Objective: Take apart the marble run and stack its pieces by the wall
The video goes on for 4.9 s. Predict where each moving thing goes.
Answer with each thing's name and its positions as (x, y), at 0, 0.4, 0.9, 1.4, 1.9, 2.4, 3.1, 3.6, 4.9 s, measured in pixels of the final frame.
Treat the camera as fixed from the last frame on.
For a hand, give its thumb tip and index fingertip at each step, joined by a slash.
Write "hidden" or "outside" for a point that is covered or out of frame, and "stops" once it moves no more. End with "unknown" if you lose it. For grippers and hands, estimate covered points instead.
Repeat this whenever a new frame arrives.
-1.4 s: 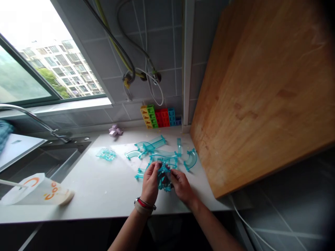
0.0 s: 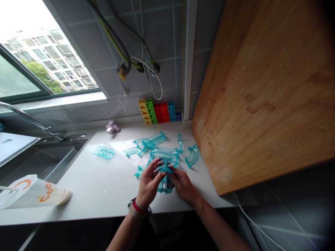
stacked teal curved tracks: (165, 176) (166, 177) (167, 177) (166, 177) (112, 177) (118, 176) stops
left hand: (164, 171)/(159, 159) (165, 170)/(160, 159) (165, 166)/(161, 158) (165, 167)/(160, 158) (123, 171)/(119, 162) (128, 160)/(127, 151) (133, 153)/(136, 145) (128, 150)/(135, 138) (127, 151)/(135, 146)

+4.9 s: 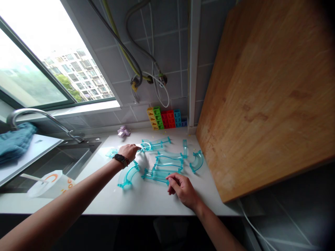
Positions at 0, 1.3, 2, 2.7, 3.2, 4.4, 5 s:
teal curved track: (142, 149) (147, 148) (143, 142) (135, 137) (134, 136) (128, 205) (126, 216)
teal curved track: (147, 145) (150, 144) (146, 138) (134, 132) (132, 132) (146, 194) (158, 193)
left hand: (135, 153)/(143, 149) (143, 145)/(143, 147) (142, 142)/(140, 142) (137, 134)/(138, 134) (141, 137)/(135, 138) (150, 198)/(146, 197) (135, 199)/(139, 207)
right hand: (169, 178)/(166, 181) (169, 178)/(167, 181) (169, 178)/(166, 181) (169, 178)/(166, 182) (169, 179)/(166, 182) (153, 202)/(159, 200) (154, 196)/(166, 202)

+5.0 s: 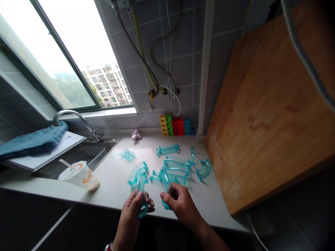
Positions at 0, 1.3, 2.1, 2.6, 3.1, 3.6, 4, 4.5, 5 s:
stacked teal curved tracks: (137, 172) (137, 172) (137, 172) (137, 172) (137, 172) (137, 172) (137, 172) (137, 175) (130, 173)
teal curved track: (142, 194) (157, 201) (164, 194) (161, 195) (160, 197) (159, 196) (168, 176) (164, 177) (148, 174)
teal curved track: (166, 187) (157, 195) (163, 191) (161, 191) (160, 193) (159, 192) (168, 174) (165, 175) (149, 172)
left hand: (144, 192)/(147, 201) (155, 200)/(151, 206) (148, 203)/(157, 195) (142, 201)/(153, 197) (138, 199)/(153, 197) (138, 192)/(150, 193) (139, 169)/(132, 163) (139, 170)/(137, 170) (131, 168)/(134, 169)
right hand: (161, 193)/(172, 201) (170, 182)/(164, 188) (182, 173)/(171, 177) (181, 175)/(169, 180) (179, 180)/(167, 188) (177, 183)/(168, 188) (178, 178)/(176, 177) (164, 192)/(172, 180) (150, 189)/(155, 174)

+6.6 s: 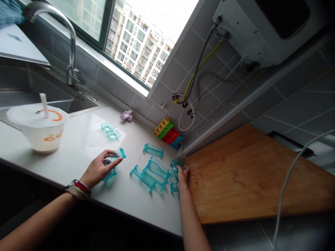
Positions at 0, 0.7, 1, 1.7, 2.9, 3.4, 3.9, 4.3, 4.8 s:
stacked teal curved tracks: (113, 164) (116, 165) (119, 163) (121, 162) (192, 154) (187, 161) (183, 166) stops
thin clear teal curved piece: hidden hidden (172, 164) (172, 162) (167, 174) (165, 175) stops
left hand: (122, 160)/(118, 156) (122, 161)/(118, 156) (124, 160)/(119, 156) (123, 160)/(118, 155) (184, 150)/(177, 149) unknown
right hand: (181, 164)/(184, 162) (177, 175)/(176, 170) (173, 171)/(174, 168) (175, 171)/(174, 170) (166, 185)/(167, 180) (164, 186)/(165, 181) stops

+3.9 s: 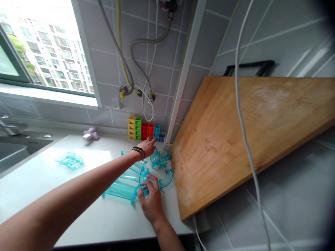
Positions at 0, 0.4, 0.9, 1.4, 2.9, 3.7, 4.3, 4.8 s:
thin clear teal curved piece: (144, 177) (145, 178) (144, 178) (144, 180) (144, 179) (144, 180) (145, 181) (152, 182)
teal straight track: (132, 169) (132, 169) (132, 169) (132, 169) (132, 169) (132, 169) (132, 169) (139, 171)
left hand: (156, 148)/(158, 143) (156, 156)/(166, 151) (165, 165)/(165, 157) (168, 162)/(166, 157) (157, 167)/(160, 153) (151, 153)/(152, 147) (118, 201)/(121, 182) (119, 204)/(122, 184)

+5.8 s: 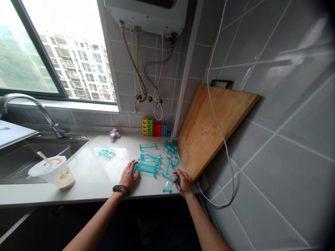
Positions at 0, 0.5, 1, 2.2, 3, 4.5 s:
thin clear teal curved piece: (170, 184) (168, 183) hidden (170, 188) (169, 187) (177, 185)
left hand: (137, 172)/(139, 163) (133, 173)/(134, 165) (137, 170)/(138, 166) (144, 169)/(145, 165) (141, 146)/(141, 143) (141, 145)/(143, 146)
right hand: (179, 169)/(174, 174) (163, 173)/(164, 185) (164, 173)/(167, 187) (163, 174)/(165, 186) (164, 174)/(166, 185) (172, 164)/(175, 171)

